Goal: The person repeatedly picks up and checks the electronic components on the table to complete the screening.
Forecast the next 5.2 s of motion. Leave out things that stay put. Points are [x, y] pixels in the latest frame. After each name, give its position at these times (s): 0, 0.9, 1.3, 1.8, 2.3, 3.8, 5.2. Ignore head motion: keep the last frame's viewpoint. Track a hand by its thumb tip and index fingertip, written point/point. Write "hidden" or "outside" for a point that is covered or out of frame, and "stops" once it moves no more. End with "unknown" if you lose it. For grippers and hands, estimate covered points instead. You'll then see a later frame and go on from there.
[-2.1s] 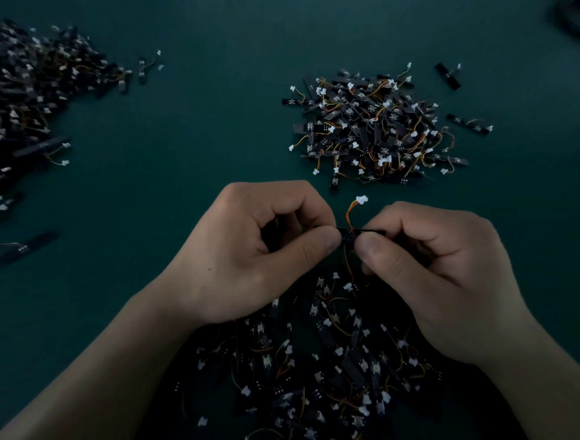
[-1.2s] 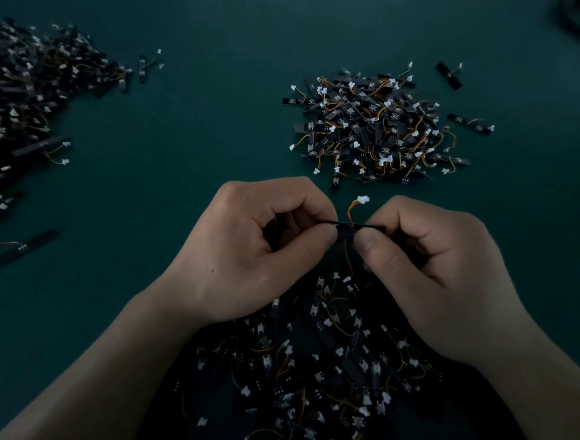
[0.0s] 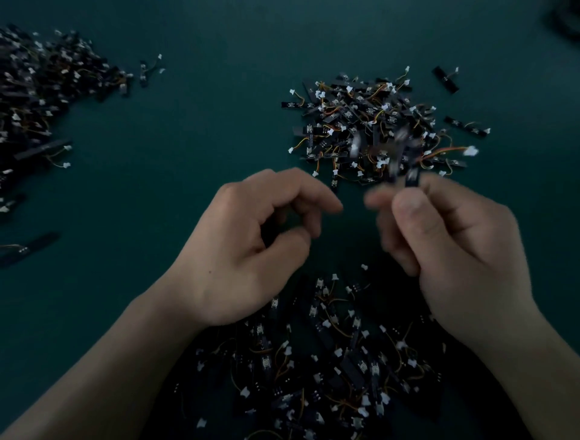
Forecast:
black circuit strip with wire and white plug: hidden hidden [322, 230] [323, 211] [323, 228] [338, 206] [343, 241]
black circuit strip with wire and white plug: hidden hidden hidden [381, 205] [370, 212] [349, 220] [364, 223]
left hand: [302, 235]/[337, 213] [340, 275]/[342, 272] [326, 221]/[333, 214] [314, 212]/[324, 191] [320, 223]/[326, 226] [324, 194]/[328, 194] [345, 215]/[348, 208]
right hand: [401, 193]/[374, 225] [404, 192]/[368, 205] [351, 246]/[357, 246] [384, 203]/[377, 217] [377, 210]/[370, 207] [358, 226]/[364, 261] [361, 228]/[364, 262]

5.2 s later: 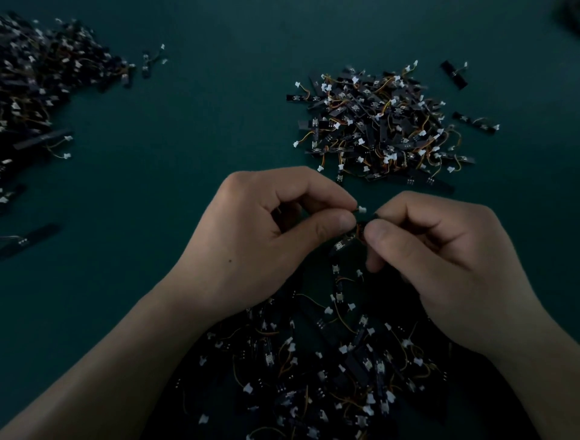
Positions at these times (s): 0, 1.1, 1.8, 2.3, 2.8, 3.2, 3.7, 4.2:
black circuit strip with wire and white plug: [350, 236] [337, 187] [318, 195] [319, 192] [319, 207] [319, 212] [318, 192] [334, 189]
black circuit strip with wire and white plug: [372, 219] [385, 193] [383, 200] [369, 199] [360, 222] [361, 225] [377, 207] [384, 224]
left hand: [352, 210]/[356, 203] [330, 192]/[338, 210] [306, 204]/[329, 205] [323, 189]/[327, 205] [332, 195]/[334, 223] [340, 208]/[332, 230] [320, 190]/[328, 208] [321, 189]/[339, 183]
right hand: [369, 223]/[370, 258] [393, 202]/[372, 233] [384, 209]/[375, 215] [384, 202]/[380, 233] [371, 222]/[371, 249] [371, 221]/[371, 250] [395, 210]/[393, 246] [405, 203]/[416, 252]

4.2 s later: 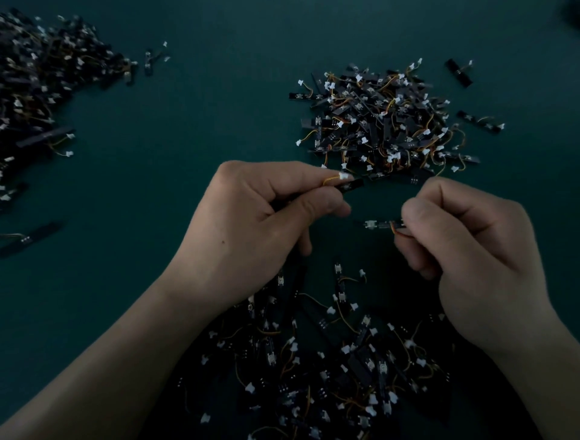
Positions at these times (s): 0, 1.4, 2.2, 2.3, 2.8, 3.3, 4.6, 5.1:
black circuit strip with yellow wire: hidden hidden [356, 295] [359, 293] [365, 256] [365, 249] [367, 228] [359, 237]
left hand: [324, 188]/[342, 182] [300, 202]/[276, 236] [315, 298]/[323, 281] [315, 287]/[319, 286] [353, 249]/[315, 259] [343, 245]/[326, 259] [351, 227]/[325, 241] [343, 231]/[314, 245]
right hand: [409, 203]/[420, 252] [388, 214]/[352, 198] [345, 256]/[356, 260] [352, 250]/[361, 257] [366, 209]/[371, 219] [396, 204]/[365, 198] [387, 222]/[386, 255] [371, 229]/[385, 262]

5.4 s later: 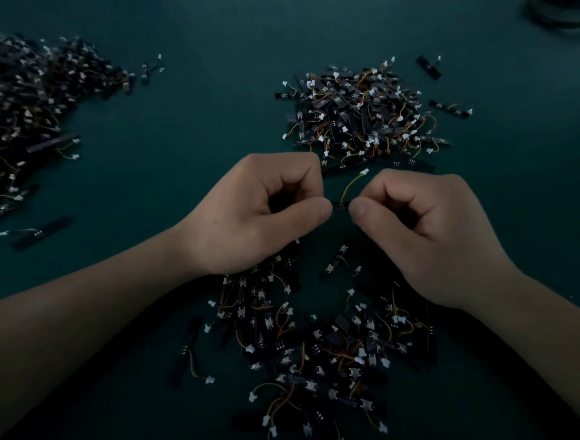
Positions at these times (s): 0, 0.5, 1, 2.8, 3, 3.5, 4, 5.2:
black circuit strip with yellow wire: [341, 206] [347, 216] [365, 212] hidden hidden hidden hidden hidden
black circuit strip with wire and white plug: [336, 259] [336, 259] [336, 259] [346, 195] [350, 208] [343, 199] [342, 210] hidden
left hand: [323, 204]/[300, 218] [329, 205]/[309, 219] [322, 204]/[332, 208] [330, 196]/[318, 200] [335, 204]/[318, 208] [327, 191]/[315, 203] [328, 206]/[309, 217] [331, 258]/[337, 243]
right hand: [353, 201]/[365, 231] [357, 210]/[394, 249] [377, 203]/[409, 249] [418, 195]/[407, 251] [391, 184]/[380, 206] [354, 200]/[359, 219] [351, 208]/[365, 229] [377, 180]/[364, 174]

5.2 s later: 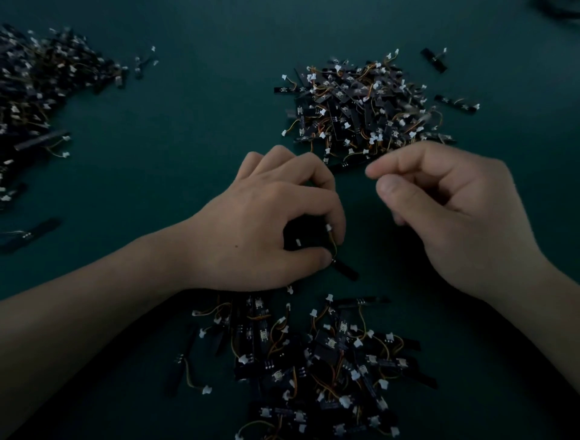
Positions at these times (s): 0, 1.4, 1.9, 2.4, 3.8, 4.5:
black circuit strip with wire and white plug: [333, 262] [352, 198] [352, 212] [347, 211] hidden hidden
black circuit strip with wire and white plug: hidden hidden hidden hidden [315, 230] [342, 212]
left hand: [333, 261]/[339, 245] [331, 196]/[326, 206] [335, 199]/[319, 215] [332, 205]/[313, 219] [319, 219]/[317, 224] [327, 208]/[310, 224]
right hand: [382, 179]/[368, 174] [384, 187]/[380, 229] [369, 198]/[368, 231] [359, 205]/[371, 230] [354, 217]/[342, 217] [352, 214]/[359, 228]

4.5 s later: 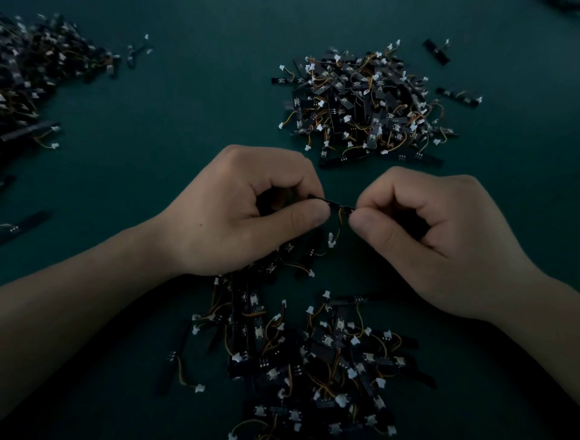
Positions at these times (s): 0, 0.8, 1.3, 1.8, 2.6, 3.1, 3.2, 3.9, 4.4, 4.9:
black circuit strip with wire and white plug: [340, 207] [337, 214] [329, 220] [333, 231] hidden hidden hidden hidden hidden hidden
black circuit strip with wire and white plug: hidden hidden hidden hidden [337, 225] [340, 208] [341, 203] [338, 222] [335, 233] [341, 233]
left hand: [324, 202]/[307, 218] [321, 210]/[290, 229] [314, 209]/[278, 227] [319, 218]/[285, 235] [323, 211]/[316, 211] [322, 199]/[312, 208] [318, 194]/[310, 202] [324, 208]/[283, 231] [323, 218]/[284, 242] [328, 206]/[298, 234]
right hand: [350, 209]/[357, 223] [344, 211]/[356, 227] [335, 219]/[351, 233] [342, 230]/[359, 252] [361, 198]/[348, 216] [355, 195]/[358, 220] [353, 191]/[358, 221] [345, 216]/[355, 239] [341, 226]/[356, 249] [352, 224]/[400, 261]

